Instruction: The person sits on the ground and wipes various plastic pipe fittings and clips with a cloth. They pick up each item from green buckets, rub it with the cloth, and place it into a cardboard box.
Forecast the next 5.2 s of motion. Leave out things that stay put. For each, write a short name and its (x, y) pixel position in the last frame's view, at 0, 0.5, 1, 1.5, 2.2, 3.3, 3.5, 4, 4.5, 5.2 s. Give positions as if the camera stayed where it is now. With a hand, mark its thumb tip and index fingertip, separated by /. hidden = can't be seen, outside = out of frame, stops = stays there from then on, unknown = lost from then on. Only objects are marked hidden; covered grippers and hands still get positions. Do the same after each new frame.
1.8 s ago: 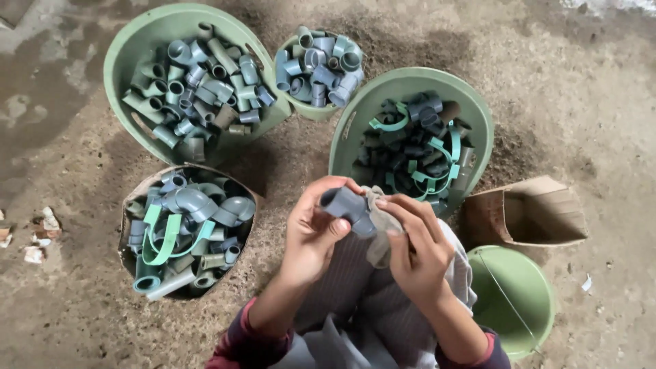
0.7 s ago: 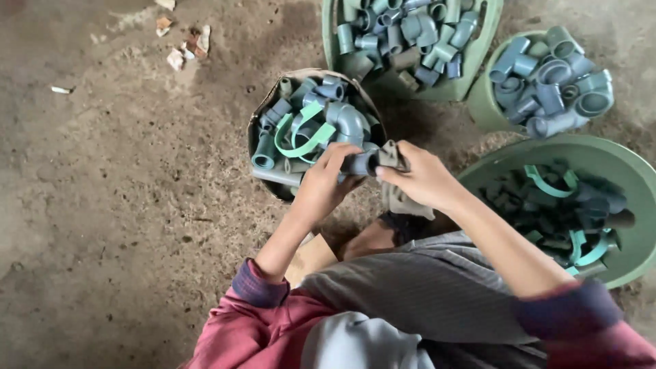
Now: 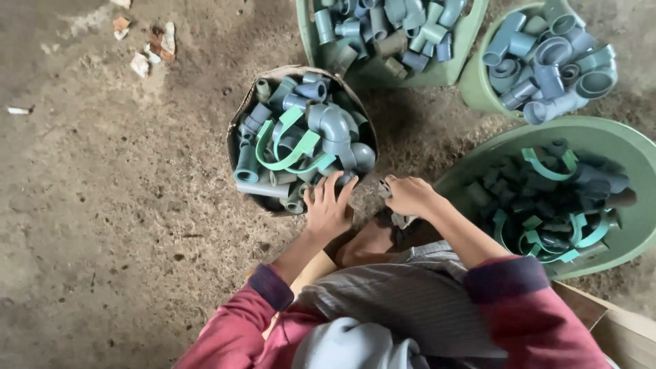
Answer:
gray-beige wiping cloth: (396, 207) (455, 223) (558, 250) outside outside (601, 333) (601, 311) (580, 331) (614, 340) (601, 340)
gray-green pipe coupling: hidden hidden (498, 189) (651, 192) (640, 283) outside (640, 301) outside outside outside
left hand: (341, 196)/(357, 178) (460, 195)/(471, 183) (470, 195)/(495, 179) (653, 200)/outside (621, 311)/outside outside (645, 283)/outside outside outside outside
right hand: (386, 200)/(388, 181) (530, 220)/(533, 232) (517, 194)/(511, 191) outside outside (599, 326)/(619, 310) (574, 338)/(576, 325) (604, 321)/(614, 309) (600, 350)/(604, 349) (589, 342)/(602, 347)

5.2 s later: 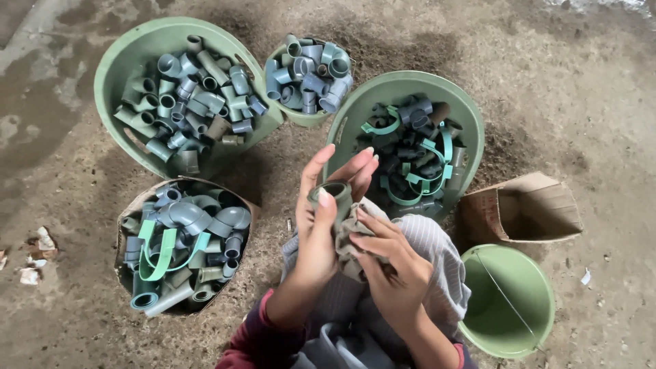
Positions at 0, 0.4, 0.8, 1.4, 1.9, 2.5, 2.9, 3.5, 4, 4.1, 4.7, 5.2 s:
gray-beige wiping cloth: (357, 238) (367, 252) (335, 248) (229, 287) (213, 284) (215, 292) (253, 276) (259, 278) (252, 232) (232, 243) (249, 246) (259, 249)
gray-green pipe coupling: (334, 203) (340, 228) (302, 220) (161, 279) (129, 304) (164, 304) (114, 310) (218, 297) (225, 230) hidden hidden hidden
left hand: (324, 198)/(334, 152) (328, 221)/(370, 168) (303, 220)/(318, 175) (164, 254)/(177, 220) (123, 302)/(154, 245) (155, 271)/(165, 242) (109, 330)/(140, 250) (216, 247)/(261, 269) (228, 220)/(240, 217) (230, 213)/(247, 238) (232, 217)/(253, 230) (245, 219)/(246, 219)
right hand: (355, 245)/(357, 243) (372, 228)/(374, 223) (340, 248)/(339, 246) (226, 287)/(222, 278) (214, 286)/(211, 283) (211, 288)/(217, 286) (262, 274)/(262, 264) (254, 289)/(253, 271) (243, 228)/(258, 207) (223, 279)/(237, 202) (249, 244)/(241, 216) (262, 218)/(260, 207)

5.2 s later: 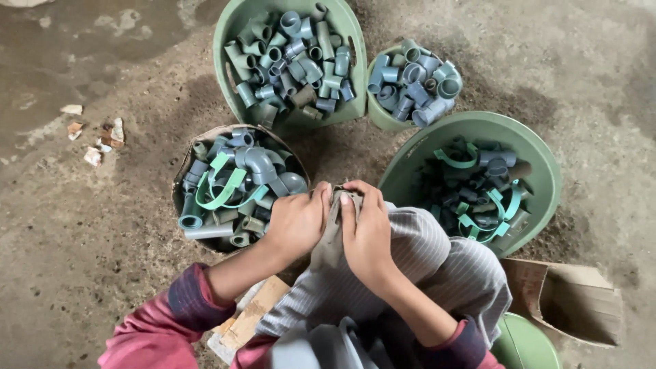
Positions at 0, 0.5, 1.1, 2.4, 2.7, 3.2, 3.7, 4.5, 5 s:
gray-beige wiping cloth: (334, 225) (342, 216) (373, 210) (337, 211) (271, 183) (275, 177) (438, 165) (449, 238) (588, 224)
gray-green pipe coupling: hidden (327, 205) (358, 186) hidden (245, 193) (217, 146) (203, 146) stops
mint green U-shaped pipe clip: hidden hidden hidden hidden hidden hidden hidden (447, 217) (502, 183)
left hand: (328, 193)/(323, 193) (308, 185)/(335, 200) (361, 194)/(349, 177) (303, 207)/(344, 200) (248, 194)/(237, 185) (225, 158)/(209, 141) (340, 146)/(346, 140) (443, 223)/(438, 220) (503, 204)/(504, 209)
right hand: (348, 199)/(349, 189) (344, 224)/(347, 202) (393, 203)/(397, 189) (359, 208)/(363, 180) (292, 166)/(278, 147) (248, 155)/(265, 157) (422, 149)/(425, 139) (447, 228)/(449, 230) (622, 214)/outside

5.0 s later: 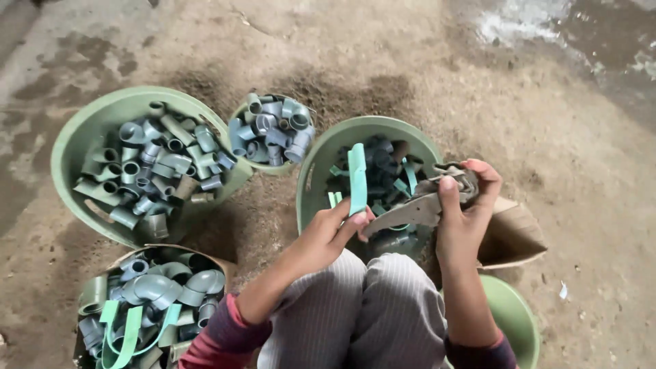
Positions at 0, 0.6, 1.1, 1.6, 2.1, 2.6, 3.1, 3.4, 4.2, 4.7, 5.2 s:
gray-beige wiping cloth: (433, 200) (355, 263) (386, 274) (366, 254) (376, 226) (357, 253) (366, 227) (335, 269) (343, 269) (376, 265) (379, 267)
mint green U-shaped pipe clip: (354, 200) (332, 263) (322, 273) (320, 276) (318, 282) (309, 279) (308, 279) (315, 271) (321, 285) (316, 307) (313, 302)
left hand: (364, 218)/(369, 221) (326, 353)/(344, 274) (341, 304)/(334, 269) (338, 292)/(326, 288) (329, 295)/(316, 294) (299, 259)/(308, 306) (295, 259)/(313, 297) (269, 283)/(331, 267) (289, 297)/(271, 274) (260, 279)/(260, 309) (254, 269)/(257, 299)
right hand: (447, 180)/(471, 168) (369, 274)/(348, 247) (410, 279)/(394, 263) (387, 277)/(361, 259) (400, 236)/(373, 221) (369, 255)/(349, 237) (375, 255)/(358, 225) (346, 284)/(327, 261) (346, 294)/(335, 289) (385, 289)/(365, 273) (363, 298)/(345, 289)

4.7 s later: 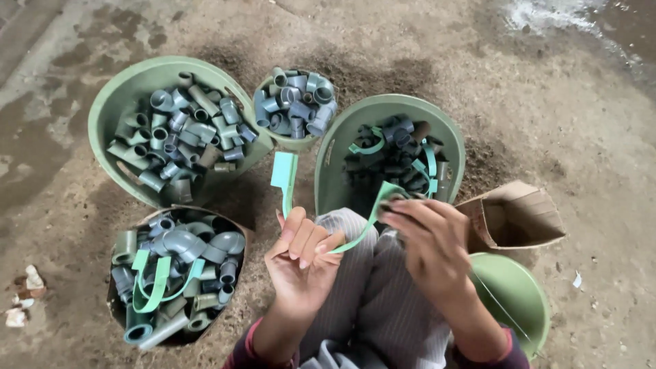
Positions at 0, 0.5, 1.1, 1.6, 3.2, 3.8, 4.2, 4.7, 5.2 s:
gray-beige wiping cloth: (396, 207) (397, 213) (384, 245) (397, 194) (279, 256) (211, 257) (235, 280) (347, 197) (383, 255)
mint green U-shaped pipe clip: (336, 246) (333, 247) (332, 237) (323, 252) (299, 253) (131, 283) (148, 273) (154, 268) (154, 268)
left hand: (287, 217)/(286, 243) (279, 214)/(281, 240) (277, 207)/(285, 237) (295, 269)/(315, 297) (255, 253)/(308, 248) (76, 270)/(111, 264) (125, 273)/(124, 264) (164, 235)/(152, 227) (347, 259)/(345, 241)
right hand: (403, 229)/(385, 214) (381, 240)/(364, 233) (400, 203)/(387, 194) (361, 214)/(351, 199) (287, 294)/(272, 274) (165, 253)/(168, 238) (198, 267)/(224, 270) (316, 178)/(316, 186) (375, 249)/(382, 248)

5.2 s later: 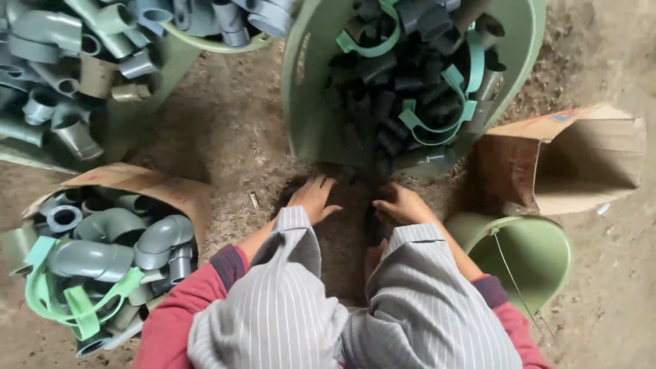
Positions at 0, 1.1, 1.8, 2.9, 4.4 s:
gray-beige wiping cloth: (383, 205) outside outside outside outside
left hand: (339, 204)/(335, 179) outside outside outside outside
right hand: (374, 202)/(383, 192) outside outside outside outside

